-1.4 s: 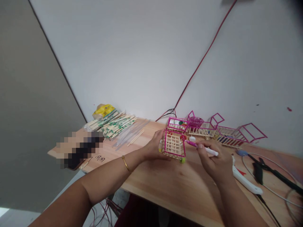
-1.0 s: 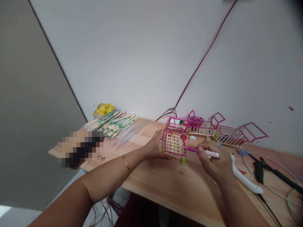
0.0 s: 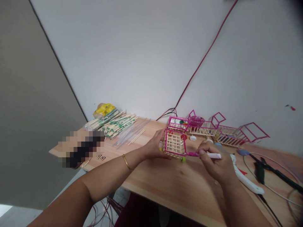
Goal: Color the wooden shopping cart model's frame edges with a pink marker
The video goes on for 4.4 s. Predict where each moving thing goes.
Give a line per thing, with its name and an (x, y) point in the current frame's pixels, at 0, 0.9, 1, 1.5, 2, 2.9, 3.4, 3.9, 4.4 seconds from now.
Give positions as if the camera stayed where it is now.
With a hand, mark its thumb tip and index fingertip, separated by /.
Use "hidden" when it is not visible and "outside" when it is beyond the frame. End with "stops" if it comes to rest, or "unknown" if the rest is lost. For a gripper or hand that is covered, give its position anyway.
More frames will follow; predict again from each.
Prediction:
wooden shopping cart model with green and white wheels: (175, 143) (172, 141) (173, 140) (172, 137) (175, 143) (178, 148) (180, 151) stops
pink and white marker: (204, 155) (196, 158) (199, 157) (191, 157) (206, 151) (209, 149) (194, 147) stops
left hand: (172, 162)/(169, 127) (175, 159)/(167, 126) (173, 159)/(166, 125) (174, 156)/(163, 123) (173, 161)/(169, 125) (173, 168)/(173, 129) (173, 172)/(173, 131) stops
right hand: (200, 149)/(200, 156) (190, 154)/(189, 157) (194, 152)/(194, 157) (187, 154)/(184, 156) (202, 147)/(202, 152) (205, 145)/(203, 148) (191, 147)/(188, 144) stops

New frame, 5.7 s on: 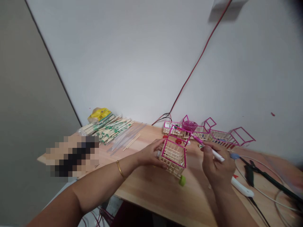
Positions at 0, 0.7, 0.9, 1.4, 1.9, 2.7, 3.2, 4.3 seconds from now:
wooden shopping cart model with green and white wheels: (173, 155) (173, 156) (173, 155) (172, 152) (172, 152) (172, 153) (170, 151) (165, 142)
pink and white marker: (209, 149) (213, 148) (209, 147) (208, 150) (203, 151) (200, 151) (201, 154) (207, 148)
left hand: (167, 174)/(170, 139) (167, 174)/(169, 139) (166, 173)/(169, 139) (166, 171)/(167, 136) (166, 170)/(166, 136) (166, 171)/(166, 136) (166, 170)/(164, 133) (161, 155)/(157, 130)
right hand: (205, 147)/(202, 143) (210, 145)/(206, 143) (207, 145)/(204, 143) (206, 146)/(202, 146) (202, 147)/(199, 149) (198, 147)/(196, 150) (198, 149)/(197, 155) (201, 148)/(198, 143)

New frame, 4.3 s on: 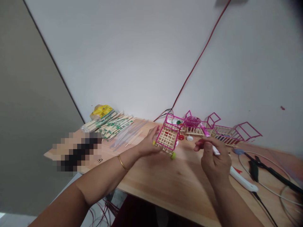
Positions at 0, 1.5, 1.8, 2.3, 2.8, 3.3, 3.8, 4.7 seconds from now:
pink and white marker: (211, 143) (193, 140) (196, 138) (194, 138) (196, 138) (207, 141) (207, 150) (198, 150)
left hand: (163, 150)/(159, 126) (164, 153)/(164, 137) (163, 148)/(166, 138) (163, 151)/(168, 140) (165, 151)/(172, 139) (156, 138)/(163, 136) (155, 140)/(164, 136) (163, 144)/(166, 135)
right hand: (205, 143)/(201, 138) (186, 147)/(188, 140) (185, 147)/(192, 137) (183, 147)/(190, 137) (185, 145)/(192, 136) (202, 145)/(202, 139) (209, 154)/(200, 144) (195, 149)/(193, 147)

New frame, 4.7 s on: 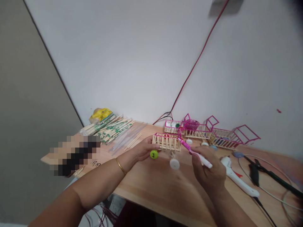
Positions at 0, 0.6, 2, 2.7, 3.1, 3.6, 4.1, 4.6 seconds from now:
pink and white marker: (196, 154) (197, 153) (191, 154) (190, 155) (192, 155) (187, 156) (188, 156) (186, 158)
left hand: (161, 148)/(165, 139) (162, 148)/(164, 137) (163, 151)/(162, 136) (165, 151)/(162, 135) (165, 152)/(162, 135) stops
right hand: (194, 153)/(191, 151) (194, 153)/(191, 151) (188, 153)/(185, 152) (186, 154)/(184, 152) (188, 154)/(185, 152) (185, 154)/(182, 153) stops

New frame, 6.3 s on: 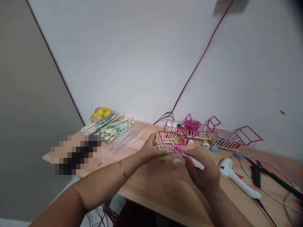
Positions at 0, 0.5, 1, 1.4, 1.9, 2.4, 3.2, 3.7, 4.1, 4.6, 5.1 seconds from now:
wooden shopping cart model with green and white wheels: (169, 141) (169, 140) (168, 140) (168, 141) (171, 144) (171, 144) (171, 142) (167, 141) (166, 140) (163, 143) (176, 159)
pink and white marker: (189, 158) (185, 159) (189, 155) (188, 158) (186, 157) (187, 159) (192, 163) (191, 159) (198, 155) (204, 152) (225, 145)
left hand: (170, 154)/(163, 134) (170, 154)/(163, 133) (170, 155)/(161, 132) (173, 158)/(162, 133) (176, 161)/(168, 136) (175, 162)/(167, 135) (175, 159)/(167, 135) (172, 159)/(162, 132) (167, 155)/(159, 130) (154, 157)/(156, 131) (158, 173)/(164, 134)
right hand: (184, 156)/(182, 155) (184, 157)/(181, 156) (186, 154)/(184, 153) (185, 157)/(183, 156) (184, 157)/(181, 154) (185, 159)/(181, 155) (188, 161)/(184, 160) (188, 159)/(185, 156) (193, 154)/(191, 150) (202, 153)/(199, 148) (227, 150)/(223, 141)

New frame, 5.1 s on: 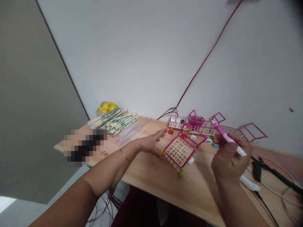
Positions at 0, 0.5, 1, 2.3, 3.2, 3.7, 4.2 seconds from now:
wooden shopping cart model with green and white wheels: (180, 151) (181, 152) (180, 149) (178, 145) (176, 140) stops
pink and white marker: (230, 139) (212, 136) (201, 134) (190, 146) (190, 153) stops
left hand: (162, 163)/(168, 128) (169, 168)/(174, 131) (171, 171)/(172, 129) (174, 163)/(172, 126) (174, 160)/(169, 123) stops
right hand: (232, 143)/(228, 135) (215, 133)/(210, 133) (204, 134)/(200, 132) (188, 148)/(184, 143) (188, 152)/(183, 150) stops

